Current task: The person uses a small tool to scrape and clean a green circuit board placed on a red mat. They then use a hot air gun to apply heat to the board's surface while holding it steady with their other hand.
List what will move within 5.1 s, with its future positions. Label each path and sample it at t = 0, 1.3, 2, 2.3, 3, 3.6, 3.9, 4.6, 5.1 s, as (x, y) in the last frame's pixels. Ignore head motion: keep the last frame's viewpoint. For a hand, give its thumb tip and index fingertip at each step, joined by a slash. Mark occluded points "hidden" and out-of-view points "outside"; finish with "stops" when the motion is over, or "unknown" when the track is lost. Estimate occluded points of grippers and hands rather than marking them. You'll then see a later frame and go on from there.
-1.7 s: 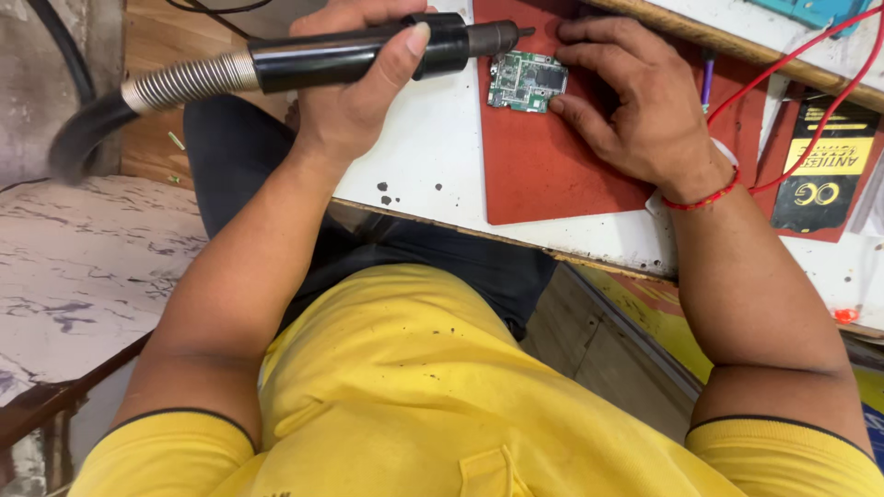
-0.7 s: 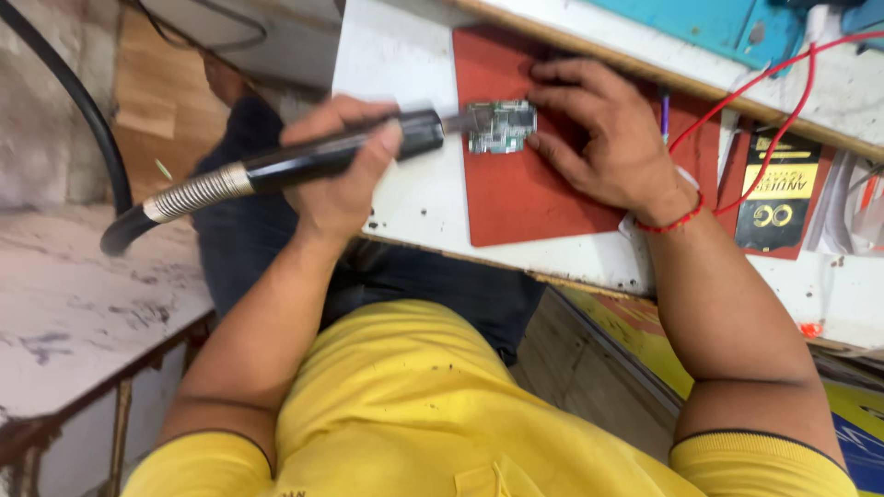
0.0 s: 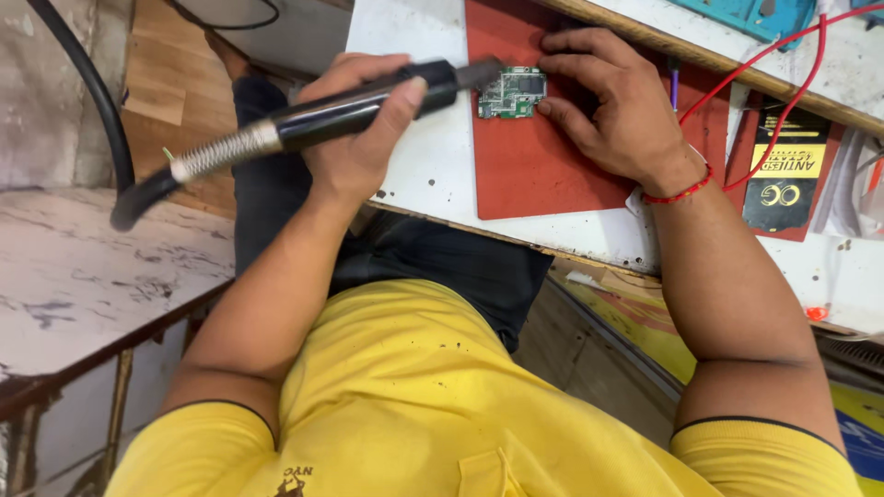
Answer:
black hot air gun: (338, 116) (352, 120) (360, 131) (362, 136) (348, 137) (358, 149) (345, 132) (350, 135) (354, 139)
left hand: (427, 102)/(415, 78) (438, 102)/(421, 70) (451, 123)/(437, 89) (443, 104)/(424, 78) (437, 122)/(422, 84) (442, 124)/(426, 89) (435, 117)/(418, 82) (446, 125)/(430, 89) (448, 134)/(431, 95)

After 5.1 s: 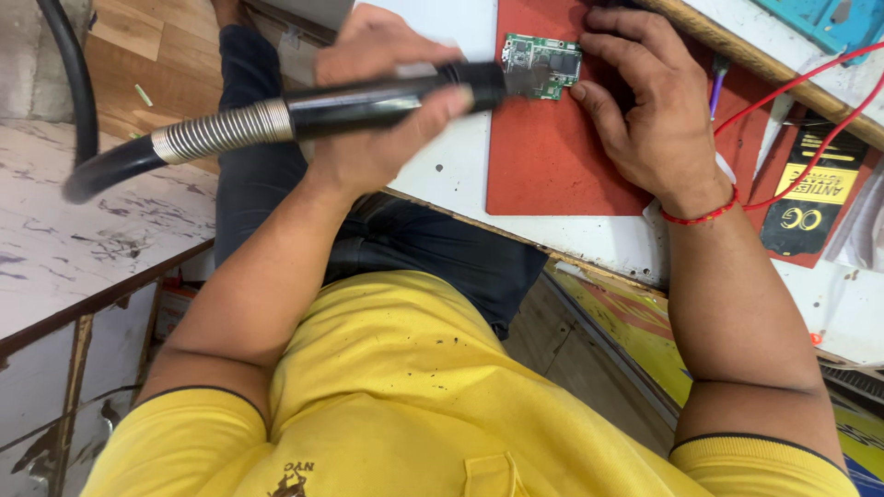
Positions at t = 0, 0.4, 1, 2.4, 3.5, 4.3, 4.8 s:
black hot air gun: (359, 106) (339, 101) (341, 117) (336, 102) (349, 100) (346, 72) (346, 85)
small green circuit board: (541, 66) (535, 69) (523, 68) (525, 73) (529, 63) (528, 47) (527, 43)
left hand: (466, 113)/(451, 65) (450, 111)/(439, 71) (436, 108)/(429, 65) (433, 99)/(421, 61) (448, 98)/(437, 54) (442, 66)/(430, 27) (443, 79)/(436, 42)
right hand: (582, 89)/(588, 44) (575, 92)/(583, 50) (558, 95)/(566, 41) (558, 97)/(566, 45) (566, 91)/(574, 39) (560, 73)/(572, 20) (558, 72)/(570, 23)

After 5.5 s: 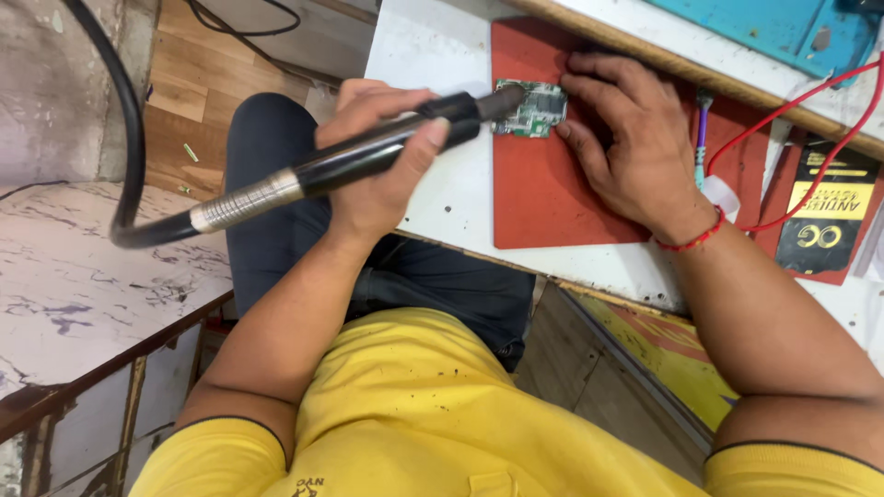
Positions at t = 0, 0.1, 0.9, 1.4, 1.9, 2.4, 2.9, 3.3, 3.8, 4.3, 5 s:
left hand: (448, 140)/(435, 105) (451, 148)/(439, 110) (455, 145)/(442, 111) (458, 142)/(443, 107) (461, 156)/(452, 118) (458, 150)/(446, 112) (459, 151)/(447, 113) (460, 144)/(448, 108) (461, 141)/(447, 109) (452, 131)/(436, 98) (450, 142)/(440, 109)

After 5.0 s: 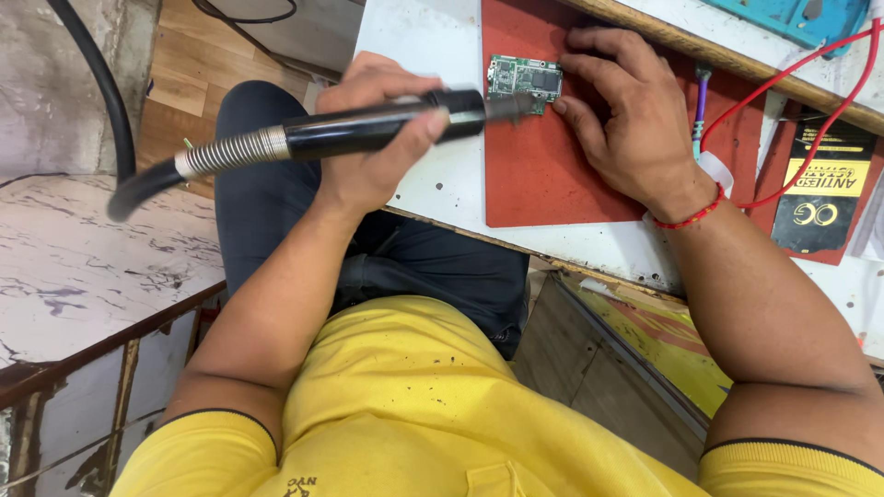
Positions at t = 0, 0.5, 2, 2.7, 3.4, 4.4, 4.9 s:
black hot air gun: (352, 131) (362, 141) (347, 124) (360, 131) (359, 145) (362, 148) (350, 128)
left hand: (442, 121)/(433, 88) (450, 126)/(444, 93) (433, 105)/(420, 75) (454, 117)/(442, 80) (450, 123)/(435, 86) (448, 127)/(432, 94) (441, 111)/(424, 81)

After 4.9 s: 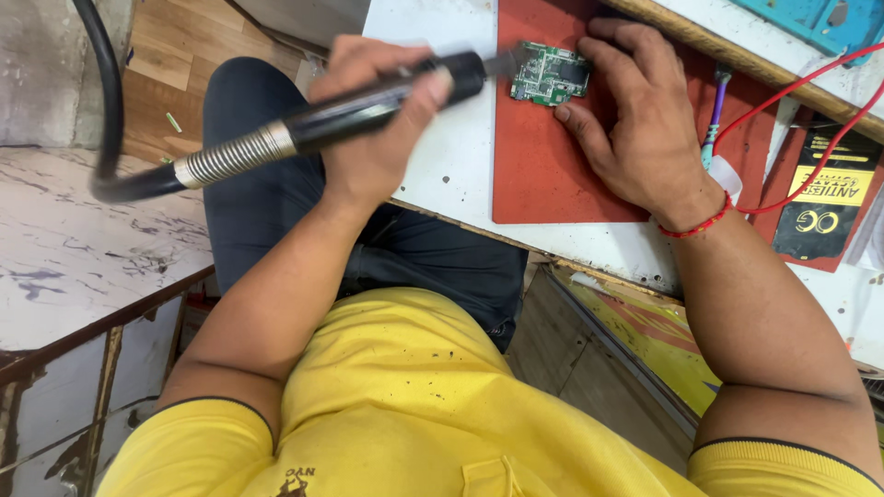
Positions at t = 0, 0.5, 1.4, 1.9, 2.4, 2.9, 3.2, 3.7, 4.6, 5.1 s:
left hand: (451, 100)/(434, 67) (452, 101)/(434, 73) (451, 103)/(434, 71) (447, 90)/(427, 56) (459, 110)/(442, 72) (454, 111)/(439, 73) (444, 90)/(426, 62) (441, 97)/(425, 70) (444, 108)/(428, 74) (454, 119)/(444, 83)
right hand: (568, 114)/(587, 51) (573, 107)/(592, 49) (569, 112)/(584, 54) (571, 113)/(584, 56) (573, 112)/(586, 55) (580, 102)/(596, 45) (581, 104)/(593, 44) (572, 105)/(591, 45) (578, 98)/(588, 50) (576, 106)/(580, 62)

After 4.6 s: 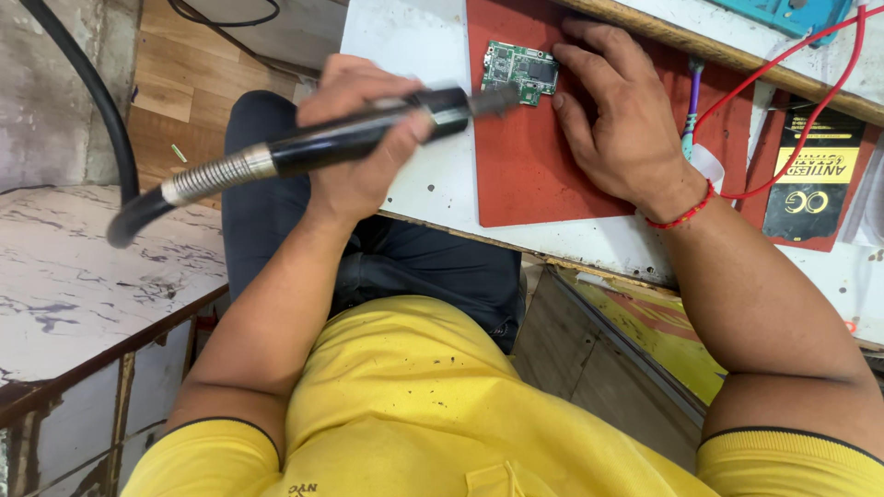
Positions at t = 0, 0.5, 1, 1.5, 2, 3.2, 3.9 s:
small green circuit board: (521, 73) (515, 83) (518, 97) stops
left hand: (423, 121)/(407, 89) (433, 130)/(422, 96) (437, 129)/(425, 97) (435, 119)/(417, 87) (439, 135)/(426, 98) (441, 123)/(424, 91) (444, 128)/(430, 92)

